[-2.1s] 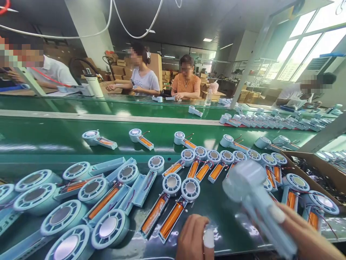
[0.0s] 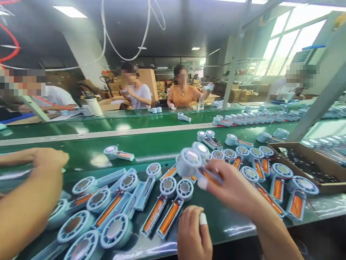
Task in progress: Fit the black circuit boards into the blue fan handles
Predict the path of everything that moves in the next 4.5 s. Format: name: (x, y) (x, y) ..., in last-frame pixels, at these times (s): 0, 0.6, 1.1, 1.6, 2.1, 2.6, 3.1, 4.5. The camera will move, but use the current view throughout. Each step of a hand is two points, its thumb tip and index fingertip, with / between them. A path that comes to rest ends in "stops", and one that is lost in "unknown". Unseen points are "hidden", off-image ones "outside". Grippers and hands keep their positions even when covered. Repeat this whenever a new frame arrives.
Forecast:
blue fan with orange battery: (195, 168) (207, 191) (216, 209) (216, 209) (214, 210) (217, 218) (214, 220) (214, 220)
blue fan with orange battery: (207, 159) (224, 193) stops
black circuit board: hidden hidden (305, 155) (207, 213) (196, 213) (199, 218) (191, 221) (196, 227)
right hand: (201, 178)/(202, 176) (278, 166)/(275, 171) (300, 144)/(301, 148) (215, 211)/(208, 206) (219, 206)/(213, 208) (219, 219)/(209, 221) (213, 221)/(203, 223) (216, 223)/(208, 228)

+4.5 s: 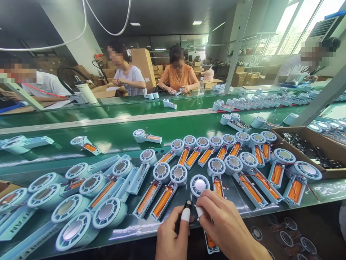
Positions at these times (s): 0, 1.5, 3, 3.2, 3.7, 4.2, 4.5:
left hand: (191, 209)/(193, 216) (184, 210)/(186, 205) (182, 218)/(188, 220) (184, 218)/(192, 218) (182, 220)/(182, 203) (182, 223)/(188, 208) (182, 223)/(185, 210)
right hand: (206, 206)/(198, 211) (217, 202)/(208, 197) (199, 206)/(191, 208) (201, 203)/(192, 204) (200, 202)/(193, 205) (201, 203)/(193, 208) (201, 204)/(190, 207)

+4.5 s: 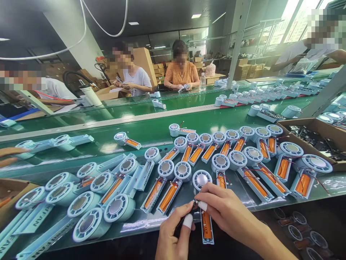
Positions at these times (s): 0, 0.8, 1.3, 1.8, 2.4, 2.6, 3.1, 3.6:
left hand: (187, 218)/(190, 206) (184, 217)/(193, 194) (183, 222)/(198, 198) (185, 216)/(189, 200) (186, 221)/(192, 204) (186, 224)/(194, 204) (182, 221)/(195, 204) (189, 217)/(199, 207)
right hand: (205, 200)/(194, 202) (208, 206)/(200, 210) (203, 199)/(196, 200) (203, 203)/(199, 207) (205, 202)/(197, 205) (204, 203)/(198, 207) (204, 205)/(190, 204) (199, 211)/(194, 210)

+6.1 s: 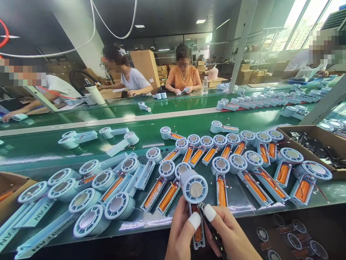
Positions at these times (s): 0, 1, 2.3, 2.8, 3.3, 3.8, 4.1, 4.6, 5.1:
blue fan with orange battery: (196, 206) (192, 206) (199, 196) (196, 185) (195, 182) (197, 185) (194, 186) stops
blue fan with orange battery: (221, 181) (221, 181) (221, 181) (221, 181) (221, 181) (221, 181) (221, 181) (223, 186) (227, 196)
black circuit board: (211, 225) (207, 220) (201, 213) (198, 200) (193, 193) (195, 190) (191, 196) stops
black circuit board: hidden hidden hidden hidden (294, 135) (289, 144) (215, 197) (206, 199) (212, 203)
left hand: (194, 207)/(191, 189) (186, 204)/(184, 194) (195, 199)/(194, 193) unknown
right hand: (203, 206)/(211, 238) (211, 227)/(201, 204) (207, 232)/(210, 198) (205, 218)/(201, 191) (290, 132)/(292, 139) (296, 144)/(291, 136) (219, 197)/(208, 197) (227, 189)/(226, 199) (226, 199)/(225, 209)

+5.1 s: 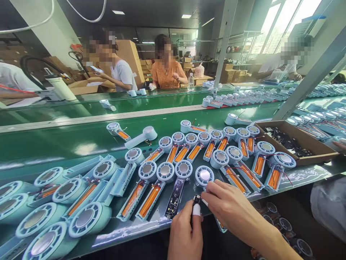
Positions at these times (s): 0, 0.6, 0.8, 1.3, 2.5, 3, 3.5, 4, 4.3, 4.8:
blue fan with orange battery: (210, 194) (212, 197) (212, 197) (212, 197) (212, 197) (212, 197) (212, 197) (206, 198) stops
black circuit board: (196, 202) (196, 201) (197, 201) (202, 203) (200, 201) (202, 203) (194, 201) (189, 200) (190, 202) (193, 199)
left hand: (193, 210)/(200, 203) (190, 211)/(199, 213) (189, 215)/(199, 209) (190, 218)/(200, 206) (191, 213)/(201, 221) (191, 213)/(201, 224) (189, 209)/(193, 194) (184, 215)/(200, 189) (184, 218)/(203, 197) (188, 209)/(196, 208)
right hand: (209, 197)/(208, 207) (208, 199)/(208, 207) (206, 199)/(209, 210) (212, 201)/(214, 213) (208, 199)/(207, 206) (208, 200)/(202, 202) (227, 197)/(218, 187) (221, 213)/(209, 203) (220, 203)/(213, 205) (204, 198)/(195, 199)

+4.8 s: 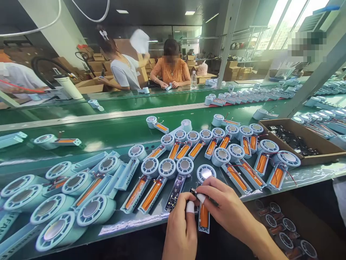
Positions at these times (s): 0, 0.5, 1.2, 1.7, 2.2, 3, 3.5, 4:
black circuit board: (192, 195) (192, 200) (191, 200) (192, 200) (192, 200) (189, 201) (187, 201) (195, 199)
left hand: (188, 205)/(195, 204) (191, 205)/(194, 194) (189, 207)/(194, 194) (190, 207)/(194, 193) (192, 206)/(197, 195) (185, 212)/(196, 186) (184, 210)/(197, 188) (190, 205)/(196, 190)
right hand: (203, 194)/(195, 195) (205, 192)/(201, 200) (203, 195)/(200, 201) (202, 194)/(197, 197) (204, 194)/(195, 197) (217, 203)/(210, 201) (204, 186)/(199, 188) (207, 192)/(197, 193)

